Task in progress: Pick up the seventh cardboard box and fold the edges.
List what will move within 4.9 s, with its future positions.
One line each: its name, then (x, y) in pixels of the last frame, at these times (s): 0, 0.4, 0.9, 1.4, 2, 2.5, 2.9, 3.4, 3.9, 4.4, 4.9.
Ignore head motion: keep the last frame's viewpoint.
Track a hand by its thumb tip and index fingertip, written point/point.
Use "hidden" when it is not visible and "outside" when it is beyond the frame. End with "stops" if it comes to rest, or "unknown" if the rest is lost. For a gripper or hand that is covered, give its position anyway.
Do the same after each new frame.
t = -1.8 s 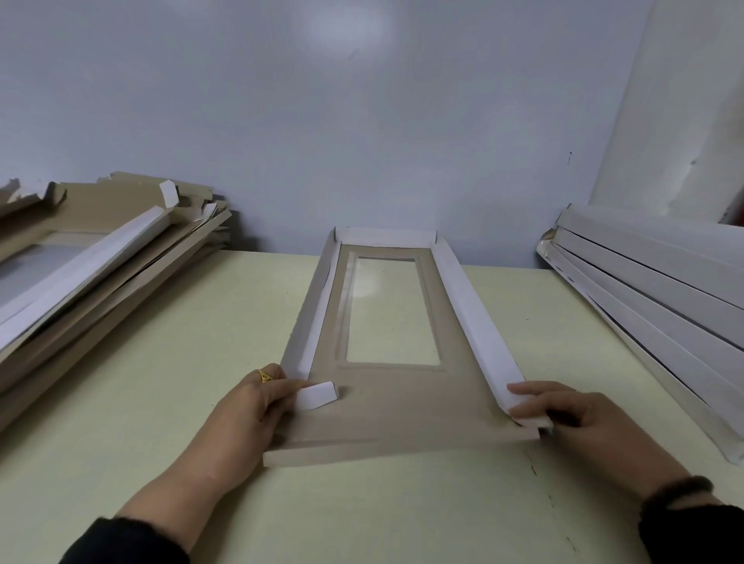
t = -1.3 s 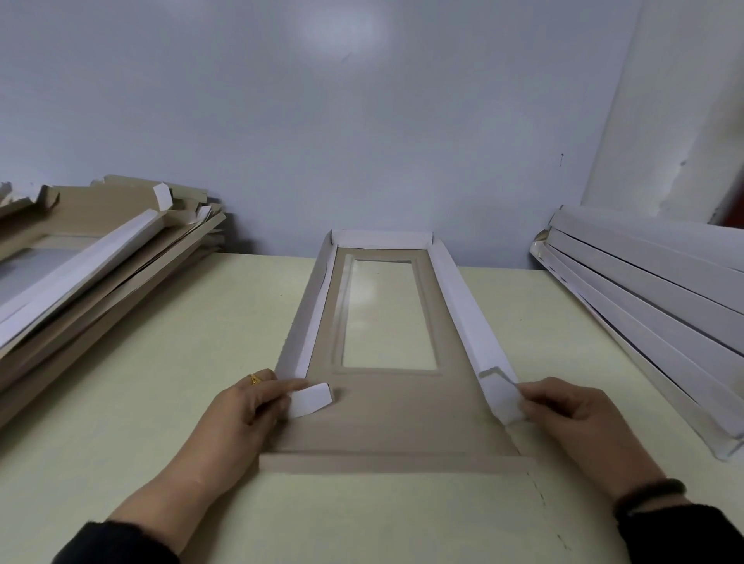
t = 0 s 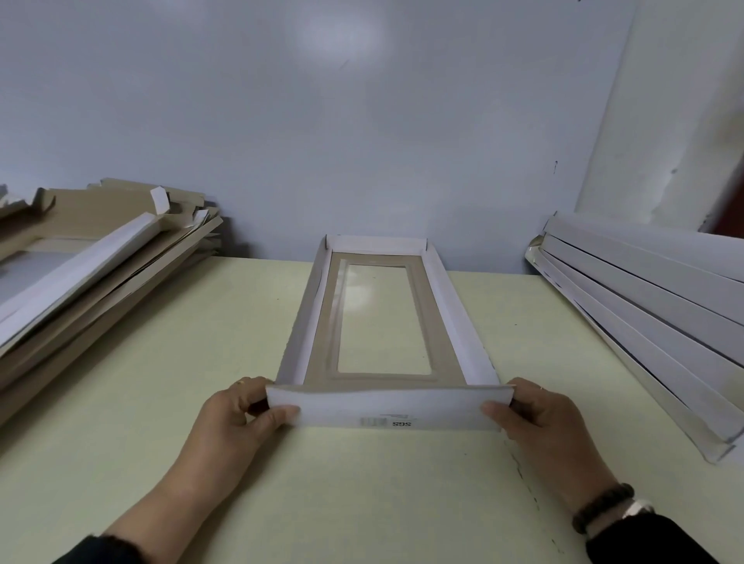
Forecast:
white and brown windowed cardboard box: (381, 320) (381, 320) (381, 320) (366, 329) (368, 331) (368, 326) (383, 325) (385, 325) (385, 324) (412, 325) (471, 282)
left hand: (292, 407)/(293, 415) (300, 411)/(306, 382) (313, 419)/(305, 427) (375, 441)/(349, 462) (374, 458)/(350, 470) (369, 449)/(348, 466) (374, 423)/(364, 429) (343, 420)/(308, 439) (347, 433)/(323, 429) (391, 436)/(408, 386) (390, 430)/(406, 401)
right hand: (481, 405)/(492, 415) (471, 408)/(473, 386) (464, 437)/(483, 432) (415, 446)/(417, 431) (423, 464)/(443, 447) (449, 430)/(455, 444) (435, 435)/(438, 445) (440, 450)/(443, 449) (449, 435)/(441, 434) (375, 470)/(405, 445) (495, 343)/(513, 361)

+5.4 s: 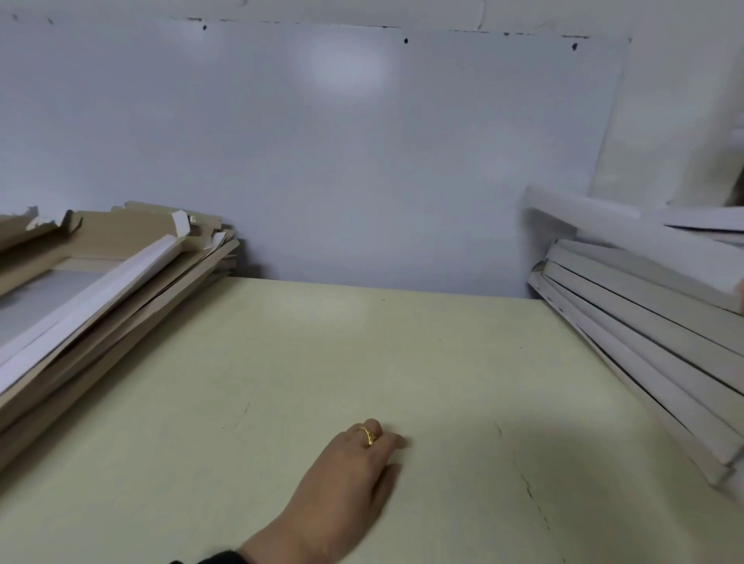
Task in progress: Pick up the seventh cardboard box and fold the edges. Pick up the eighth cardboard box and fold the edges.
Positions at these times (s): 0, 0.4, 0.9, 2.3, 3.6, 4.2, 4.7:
white and brown windowed cardboard box: (552, 285) (605, 268) (666, 248) stops
white and brown windowed cardboard box: (44, 298) (44, 298) hidden hidden (387, 352) (384, 368) (383, 368)

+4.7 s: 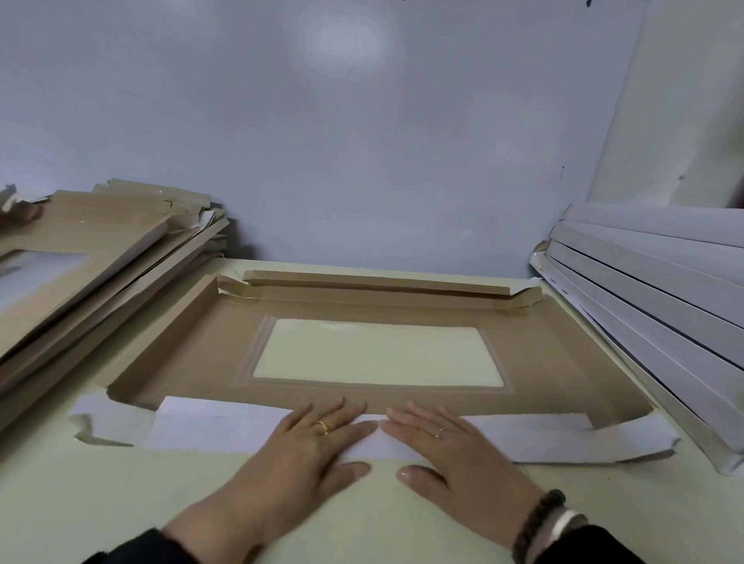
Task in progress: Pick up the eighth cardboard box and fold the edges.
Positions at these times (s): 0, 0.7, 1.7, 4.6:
left hand: (369, 452)/(380, 396) (198, 434)/(204, 425) (260, 402)/(271, 380) unknown
right hand: (394, 459)/(373, 404) (554, 450)/(540, 432) (514, 421)/(484, 387) (485, 431)/(439, 370)

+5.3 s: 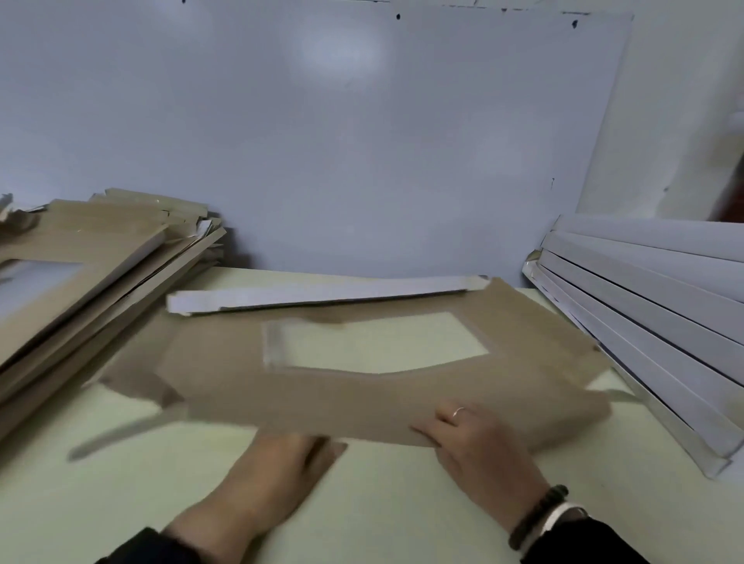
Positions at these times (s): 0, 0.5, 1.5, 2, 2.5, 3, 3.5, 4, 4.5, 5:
white and brown windowed cardboard box: (374, 343) (389, 344) (377, 350) (377, 356) (375, 357) (376, 356) (371, 353) (374, 366) stops
left hand: (345, 435)/(352, 408) (375, 461)/(375, 402) (207, 419)/(195, 436) (202, 428)/(182, 428) (369, 439)/(387, 401) (264, 449)/(272, 401) (207, 434)/(215, 425) (216, 402)/(186, 416) (327, 403)/(332, 377) (250, 395)/(249, 362)
right hand: (437, 438)/(425, 444) (375, 489)/(362, 461) (554, 423)/(572, 443) (544, 441)/(571, 434) (406, 446)/(387, 404) (492, 452)/(478, 409) (538, 438)/(534, 425) (535, 418)/(577, 431) (429, 423)/(414, 384) (503, 415)/(489, 378)

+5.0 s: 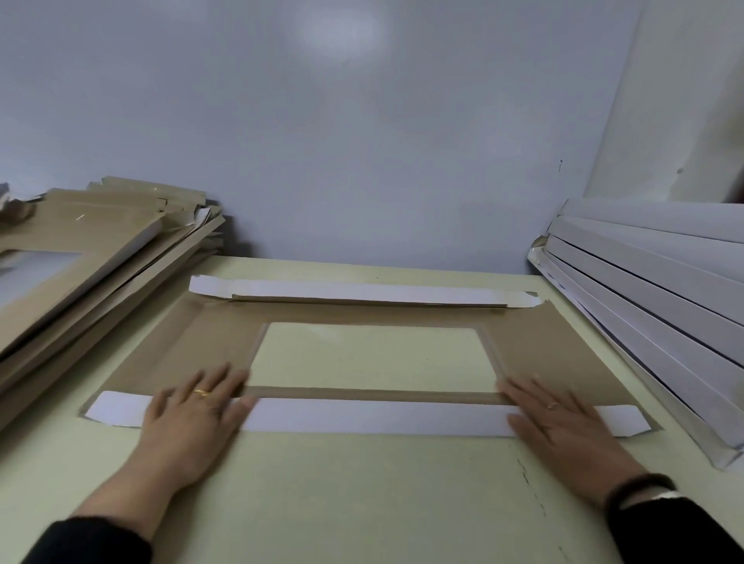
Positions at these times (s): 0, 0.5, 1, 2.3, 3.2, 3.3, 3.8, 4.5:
white and brown windowed cardboard box: (373, 357) (375, 354) (351, 340) (371, 320) stops
left hand: (249, 385)/(248, 351) (219, 382)/(206, 355) (355, 469)/(369, 422) (369, 496)/(374, 492) (297, 448)/(327, 413) (285, 465)/(330, 427) (340, 451)/(344, 407) (375, 409)/(358, 356)
right hand: (506, 405)/(492, 367) (542, 421)/(554, 430) (426, 431)/(432, 446) outside/(362, 518) (450, 418)/(438, 378) (446, 448)/(424, 402) (430, 451)/(416, 412) (425, 442)/(413, 405)

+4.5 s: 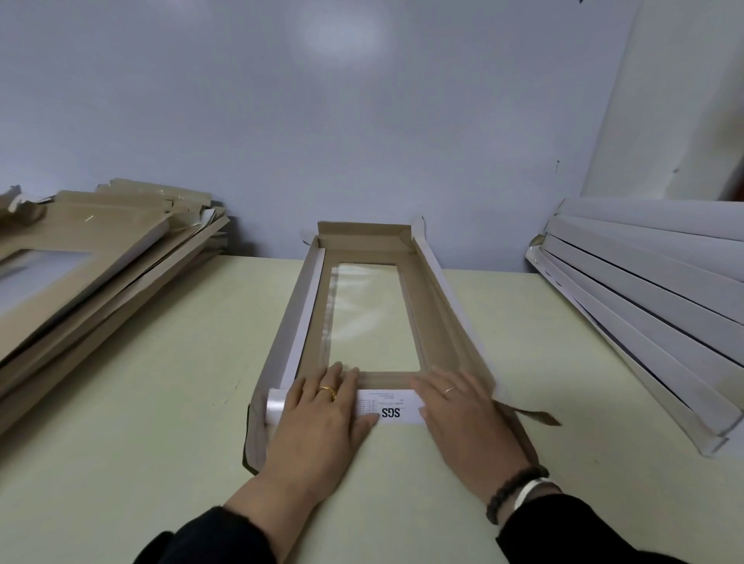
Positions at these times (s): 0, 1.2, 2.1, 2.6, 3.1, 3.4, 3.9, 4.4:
left hand: (375, 399)/(359, 350) (355, 408)/(353, 391) (238, 437)/(258, 426) (252, 392)/(258, 427) (276, 400)/(315, 390) (259, 407)/(315, 389) (268, 404)/(302, 391) (226, 426)/(293, 404)
right hand: (424, 432)/(412, 397) (412, 437)/(420, 424) (442, 484)/(449, 500) (457, 509)/(452, 508) (547, 388)/(515, 369) (535, 435)/(485, 402) (498, 408)/(492, 420) (530, 476)/(476, 418)

